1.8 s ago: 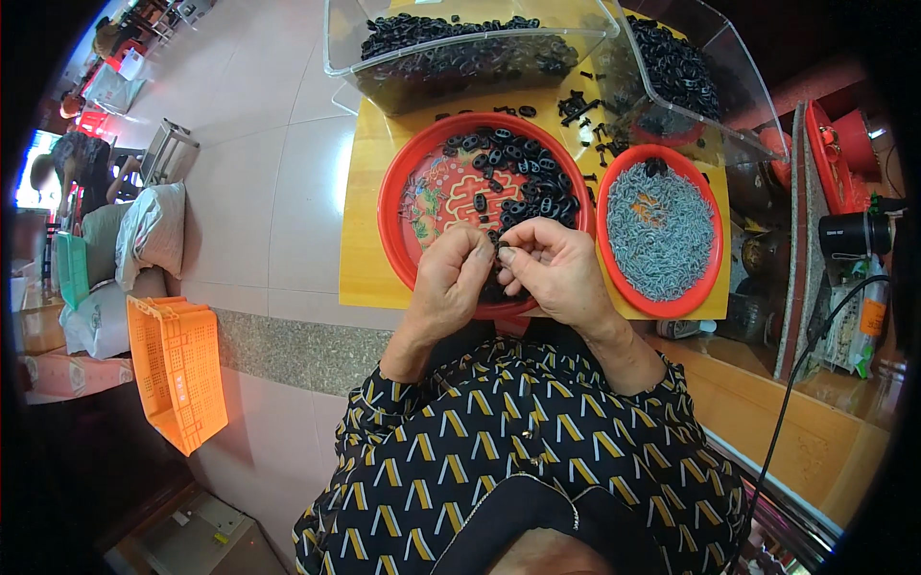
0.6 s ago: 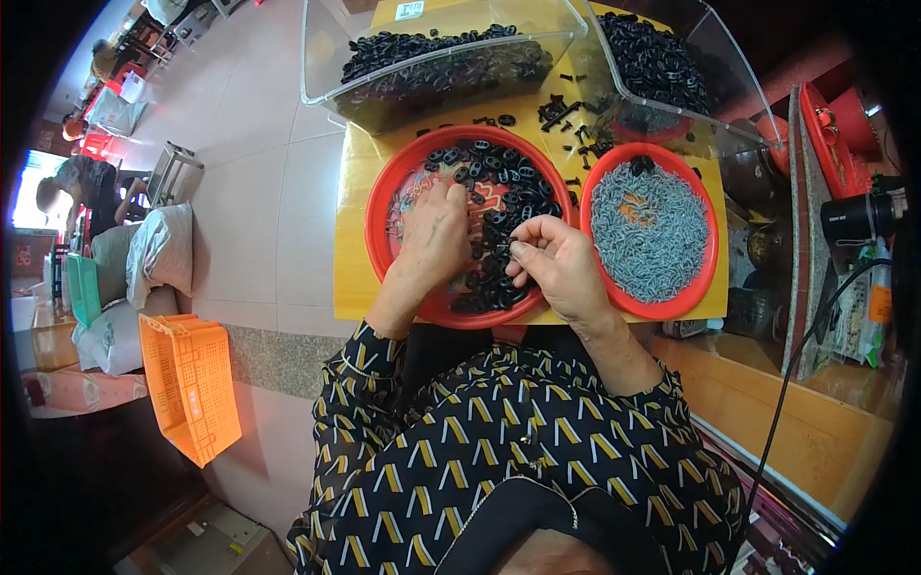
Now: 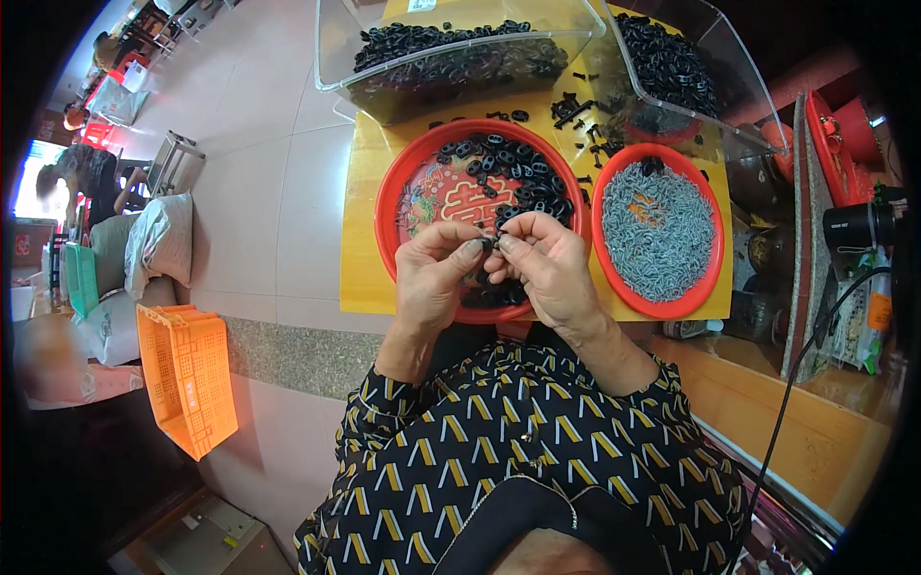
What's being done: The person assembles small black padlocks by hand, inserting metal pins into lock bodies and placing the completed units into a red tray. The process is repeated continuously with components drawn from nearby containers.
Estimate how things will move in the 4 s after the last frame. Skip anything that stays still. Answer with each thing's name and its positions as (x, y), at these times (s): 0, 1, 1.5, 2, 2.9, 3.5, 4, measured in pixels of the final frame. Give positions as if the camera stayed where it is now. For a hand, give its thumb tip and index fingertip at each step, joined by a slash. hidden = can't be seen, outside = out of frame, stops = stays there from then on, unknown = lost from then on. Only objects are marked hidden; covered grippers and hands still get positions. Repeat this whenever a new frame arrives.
left hand: (476, 246)/(476, 234) (476, 265)/(475, 235) (486, 269)/(484, 241) (483, 271)/(485, 244) (483, 263)/(479, 233) (487, 272)/(480, 233) (432, 214)/(435, 202)
right hand: (506, 238)/(500, 231) (500, 253)/(501, 249) (497, 258)/(498, 253) (497, 261)/(494, 255) (491, 248)/(489, 245) (502, 249)/(501, 256) (525, 180)/(527, 177)

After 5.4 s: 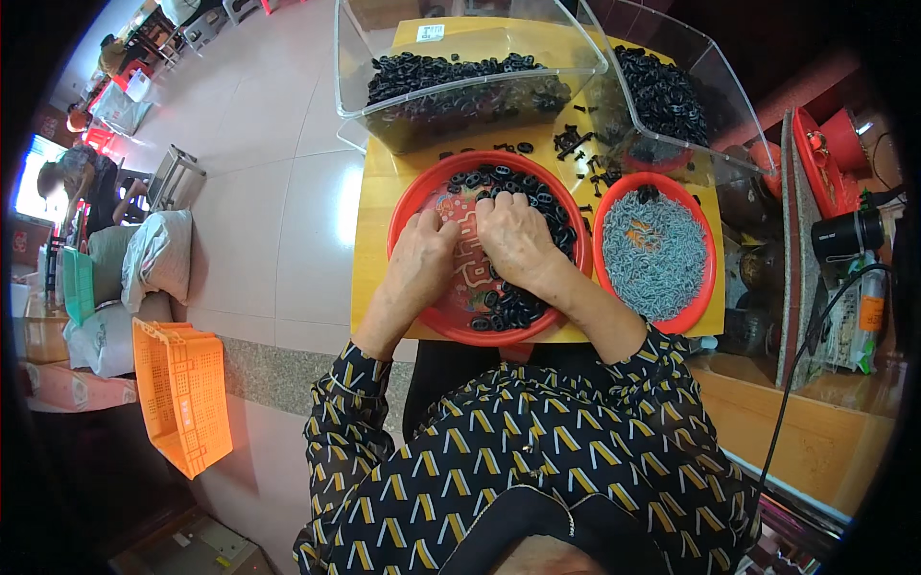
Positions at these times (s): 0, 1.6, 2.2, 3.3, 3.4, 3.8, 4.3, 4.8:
small black lock insert: hidden (493, 261) (491, 265) (503, 266) (505, 268) (518, 275) (546, 255) (535, 254)
tiny metal pin: hidden (482, 259) (483, 261) (497, 266) (499, 268) hidden hidden hidden
left hand: (453, 249)/(451, 237) (466, 263)/(464, 248) (474, 268)/(470, 254) (489, 268)/(495, 260) (492, 271)/(496, 270) (503, 277)/(504, 278) (476, 198)/(474, 193) (502, 252)/(503, 234)
right hand: (500, 231)/(496, 214) (495, 267)/(493, 260) (492, 273)/(490, 265) (510, 267)/(506, 265) (511, 269)/(509, 268) (523, 274)/(523, 275) (547, 261)/(544, 257) (541, 260)/(536, 255)

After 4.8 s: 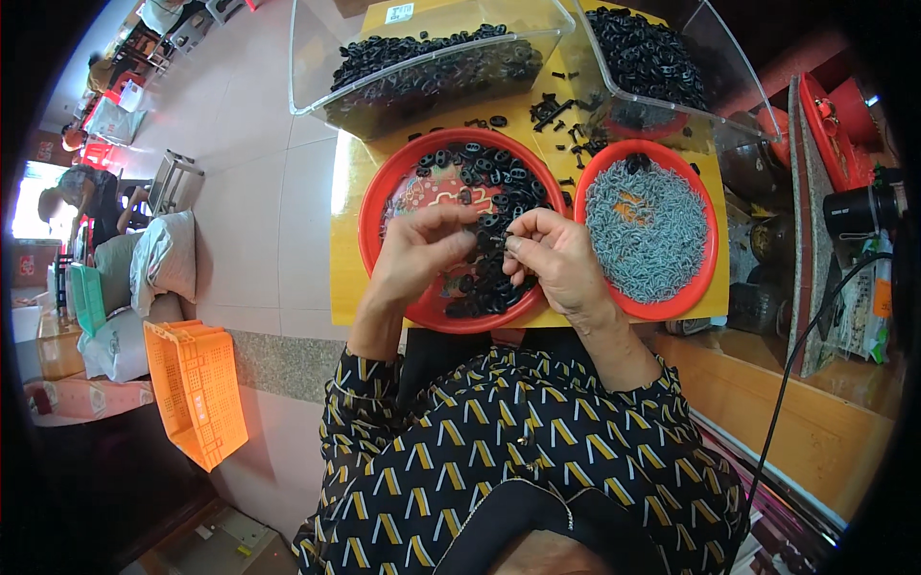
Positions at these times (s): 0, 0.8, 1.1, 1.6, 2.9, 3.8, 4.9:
small black lock insert: (505, 236) (473, 254) (475, 255) (477, 259) (490, 251) (482, 258) hidden
black oval lock body: hidden (454, 257) (458, 259) (468, 264) (461, 256) (467, 262) (476, 273)
left hand: (471, 235)/(473, 216) (456, 267)/(457, 240) (461, 270)/(460, 241) (470, 277)/(470, 246) (464, 268)/(461, 241) (470, 274)/(469, 245) (480, 283)/(481, 257)
right hand: (512, 242)/(508, 236) (483, 254)/(481, 250) (484, 255)/(484, 252) (480, 260)/(482, 259) (501, 256)/(499, 242) (491, 258)/(486, 251) (483, 272)/(483, 266)

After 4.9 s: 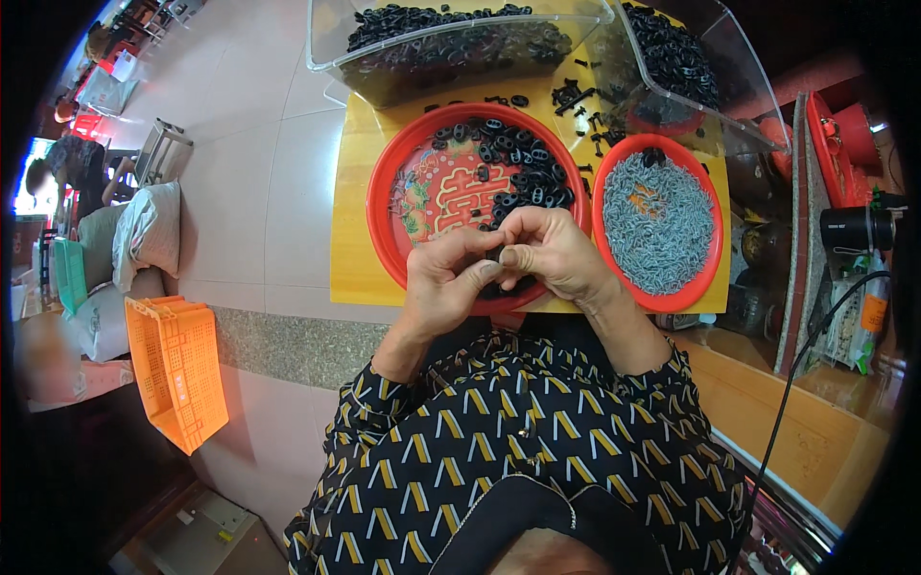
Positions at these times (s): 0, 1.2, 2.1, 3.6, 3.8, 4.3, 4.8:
small black lock insert: hidden hidden hidden hidden hidden (502, 218) (482, 239)
left hand: (497, 264)/(500, 237) (490, 281)/(494, 244) (487, 504)/(511, 489) (469, 176)/(468, 167) (474, 178)/(474, 162) (468, 203)/(473, 193) (450, 230)/(447, 220)
right hand: (503, 253)/(501, 247) (505, 266)/(501, 270) (725, 96)/(708, 89) (503, 192)/(497, 172) (503, 190)/(496, 173) (507, 218)/(515, 217) (491, 244)/(491, 237)

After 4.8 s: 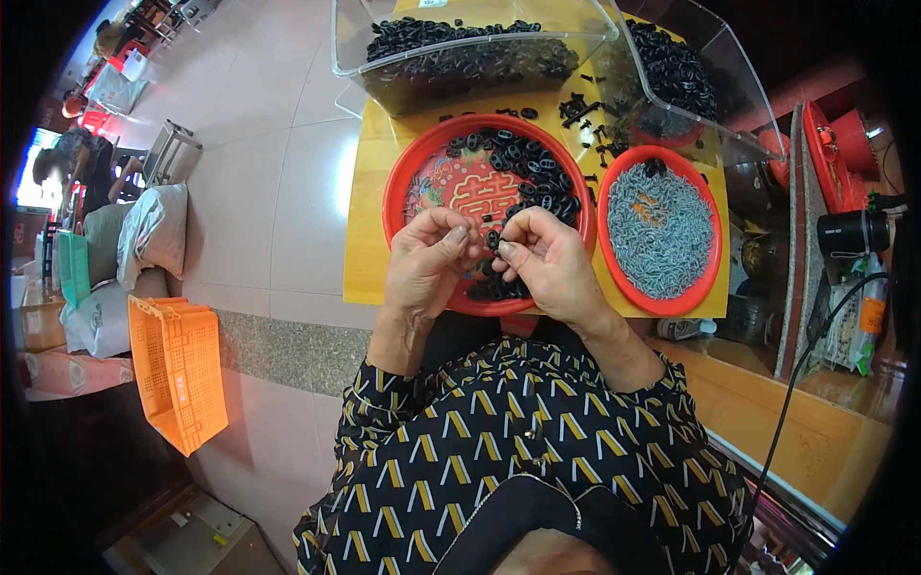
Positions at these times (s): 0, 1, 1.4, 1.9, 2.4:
small black lock insert: (494, 241) (491, 247) (499, 230) (520, 240) (521, 242)
tiny metal pin: (469, 227) (485, 240) (493, 227) hidden hidden
left hand: (463, 232)/(461, 223) (483, 243)/(473, 236) (485, 231)/(483, 221) (447, 178)/(445, 168) (476, 155)/(472, 143)
right hand: (502, 246)/(502, 240) (495, 252)/(500, 248) (504, 235)/(508, 229) (526, 243)/(521, 233) (528, 248)/(521, 240)

